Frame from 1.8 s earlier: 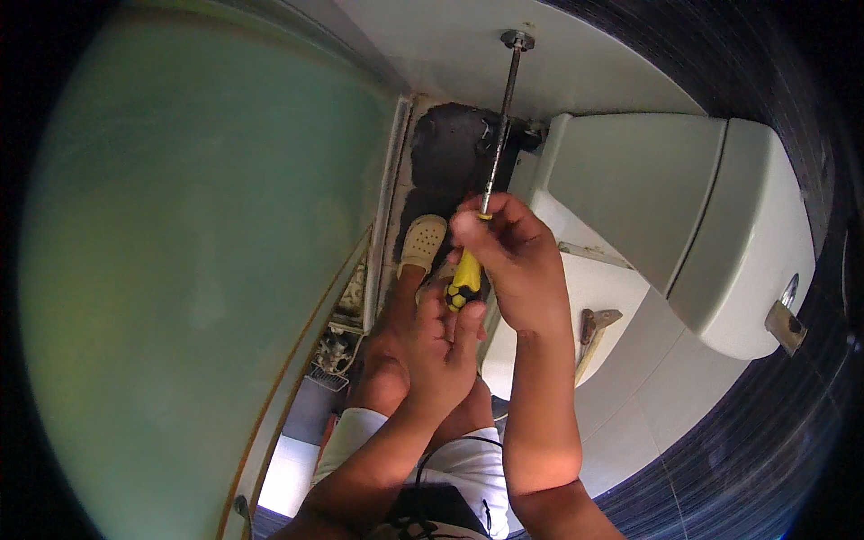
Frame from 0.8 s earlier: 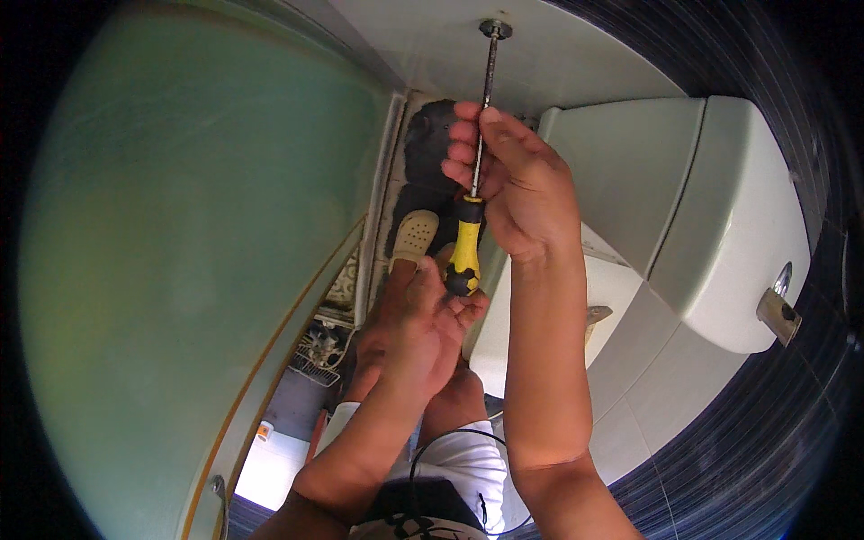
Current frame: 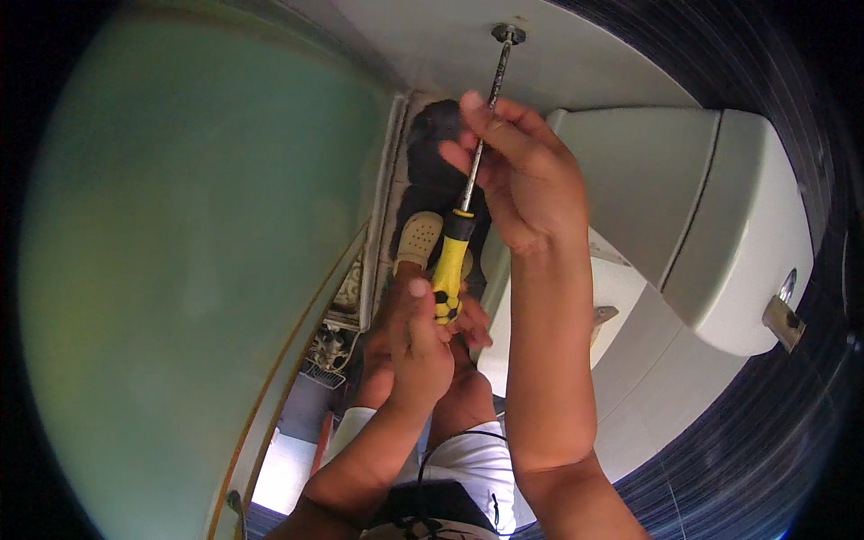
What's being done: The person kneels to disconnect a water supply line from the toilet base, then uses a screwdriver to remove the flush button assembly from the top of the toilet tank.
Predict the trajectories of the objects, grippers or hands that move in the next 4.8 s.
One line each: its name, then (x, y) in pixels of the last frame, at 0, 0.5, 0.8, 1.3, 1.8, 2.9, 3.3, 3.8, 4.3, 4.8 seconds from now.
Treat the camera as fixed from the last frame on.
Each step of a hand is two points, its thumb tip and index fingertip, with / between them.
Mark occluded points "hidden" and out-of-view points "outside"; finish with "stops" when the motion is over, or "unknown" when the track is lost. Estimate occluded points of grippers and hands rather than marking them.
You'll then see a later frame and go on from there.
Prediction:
yellow and black screwdriver: (462, 217) (471, 216) (479, 218) (471, 220) (475, 218) (427, 250) (421, 284) (576, 376) (560, 347) (592, 380)
round metal mounting disc: (509, 34) (509, 34) (509, 34) (509, 34) (508, 37) (516, 63) (590, 343) (623, 381) (603, 357) (650, 401)
small metal screw: hidden hidden hidden (510, 46) hidden (529, 87) (582, 225) (608, 373) (586, 354) (690, 333)
left hand: (426, 285)/(461, 289) (469, 270)/(456, 256) (491, 254)/(471, 236) (491, 251)/(468, 242) (453, 234)/(470, 238) (433, 263)/(442, 269) (476, 300)/(465, 291) (596, 386)/(599, 372) (581, 366)/(583, 349) (615, 395)/(622, 379)
right hand: (486, 103)/(479, 99) (502, 62)/(487, 68) (492, 56)/(484, 61) (505, 61)/(485, 70) (534, 40)/(495, 40) (541, 70)/(517, 60) (578, 365)/(576, 297) (605, 392)/(614, 359) (602, 363)/(597, 348) (642, 402)/(635, 379)

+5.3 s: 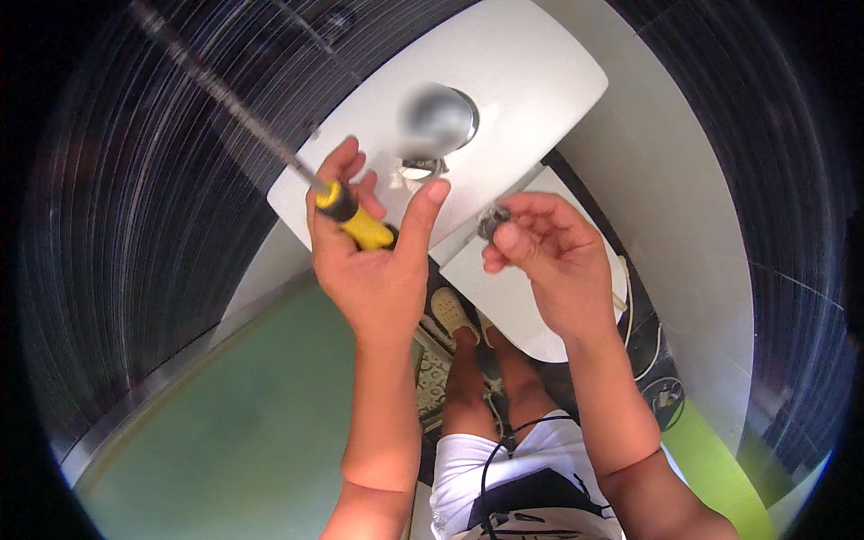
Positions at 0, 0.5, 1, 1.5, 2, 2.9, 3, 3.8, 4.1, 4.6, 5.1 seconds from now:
yellow and black screwdriver: (328, 194) (339, 286) (333, 303) (341, 308) (345, 306) (398, 330) (396, 335) (396, 345) (389, 340) (335, 339) (399, 359)
round metal mounting disc: (493, 223) (445, 253) (419, 282) (411, 285) (415, 289) (431, 336) (432, 342) (437, 340) (446, 343) (412, 341) (490, 398)
small metal screw: (435, 173) (441, 165) (447, 157) (414, 290) (408, 283) hidden hidden hidden hidden hidden hidden
chrome pronged sprayer holder: (420, 162) (420, 162) (420, 162) (420, 162) (420, 162) (420, 162) (420, 162) (420, 162) (420, 162) (420, 162) (538, 386)
left hand: (441, 192)/(360, 154) (435, 288)/(392, 307) (412, 299)/(385, 319) (412, 302)/(384, 324) (413, 305)/(387, 325) (440, 349)/(423, 344) (441, 350)/(424, 344) (441, 351)/(424, 350) (449, 350)/(424, 361) (412, 352)/(378, 368) (471, 406)/(437, 406)
right hand: (494, 238)/(496, 207) (460, 265)/(452, 229) (466, 176)/(474, 158) (447, 295)/(445, 281) (441, 285)/(439, 273) (446, 338)/(439, 320) (448, 340)/(440, 322) (451, 341)/(441, 326) (460, 336)/(448, 330) (412, 182)/(444, 128) (518, 407)/(552, 358)

